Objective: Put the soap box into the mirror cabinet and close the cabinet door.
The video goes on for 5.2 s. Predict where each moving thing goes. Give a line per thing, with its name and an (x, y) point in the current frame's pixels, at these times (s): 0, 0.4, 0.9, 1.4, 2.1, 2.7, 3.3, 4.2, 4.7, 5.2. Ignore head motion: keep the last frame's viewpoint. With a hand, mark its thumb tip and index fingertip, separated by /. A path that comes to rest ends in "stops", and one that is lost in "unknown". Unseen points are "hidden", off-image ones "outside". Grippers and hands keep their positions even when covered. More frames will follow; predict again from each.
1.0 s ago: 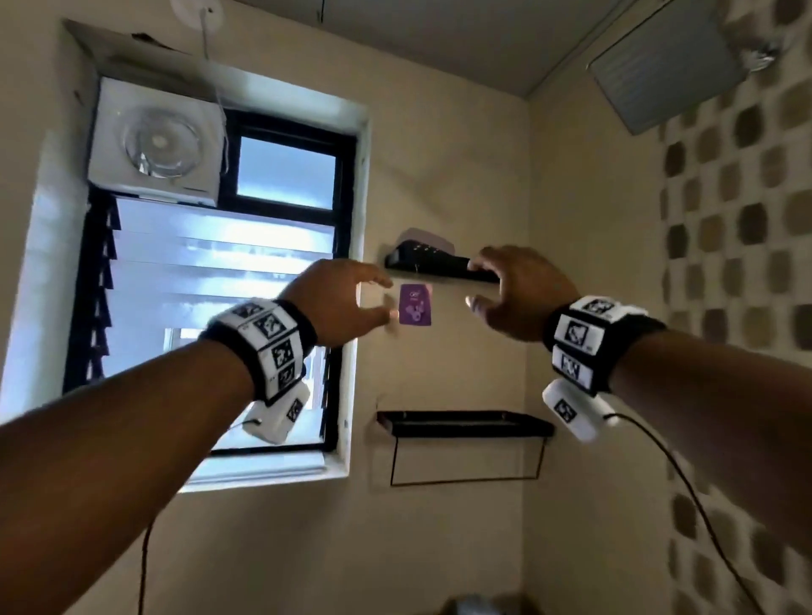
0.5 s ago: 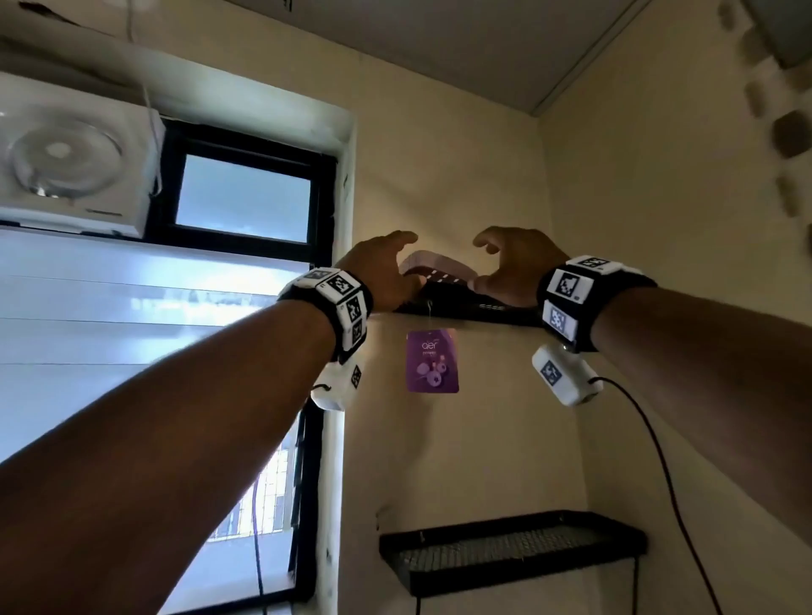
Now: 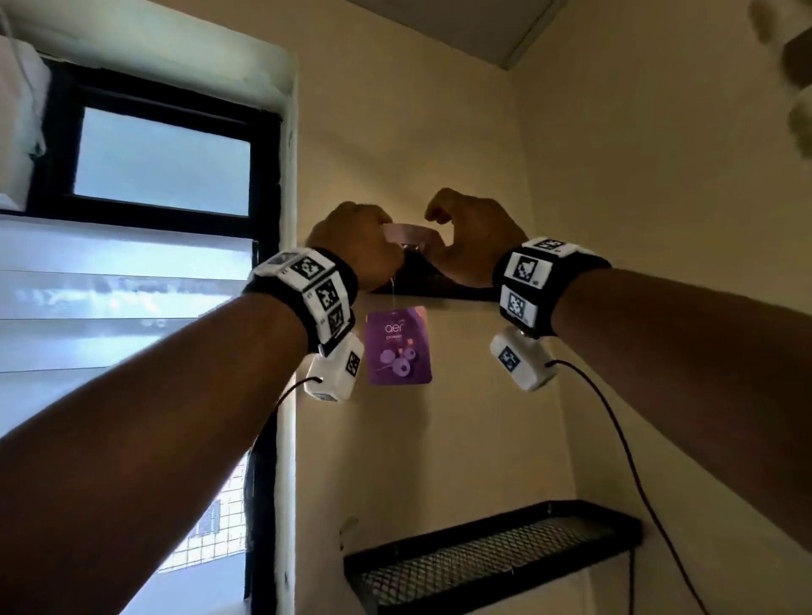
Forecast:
pink soap box: (409, 237) (515, 313) hidden hidden hidden hidden hidden hidden hidden hidden
left hand: (399, 250)/(394, 231) (491, 373)/(520, 317) unknown
right hand: (423, 242)/(430, 217) (555, 265)/(566, 217) unknown

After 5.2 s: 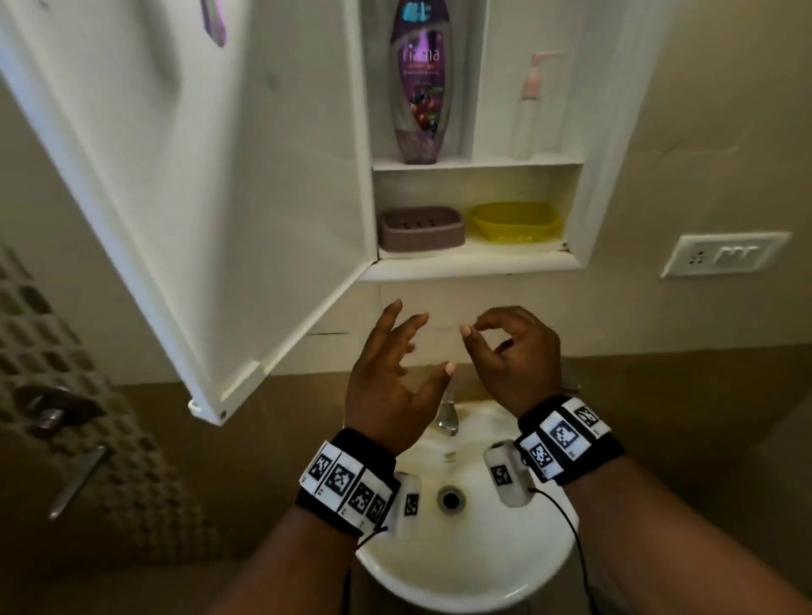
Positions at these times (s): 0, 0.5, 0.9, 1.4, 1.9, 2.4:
white mirrored cabinet door: (222, 158) (204, 57) (302, 41) (486, 75) (477, 73) (453, 68)
left hand: (452, 365)/(430, 313) (346, 288)/(148, 188) (446, 278)/(191, 120) (577, 317)/(545, 236) (475, 329)/(452, 245) (477, 327)/(463, 255)
right hand: (467, 326)/(475, 327) (469, 300)/(473, 249) (474, 221)/(485, 90) (597, 227)/(697, 108) (559, 274)/(605, 201) (527, 311)/(554, 244)

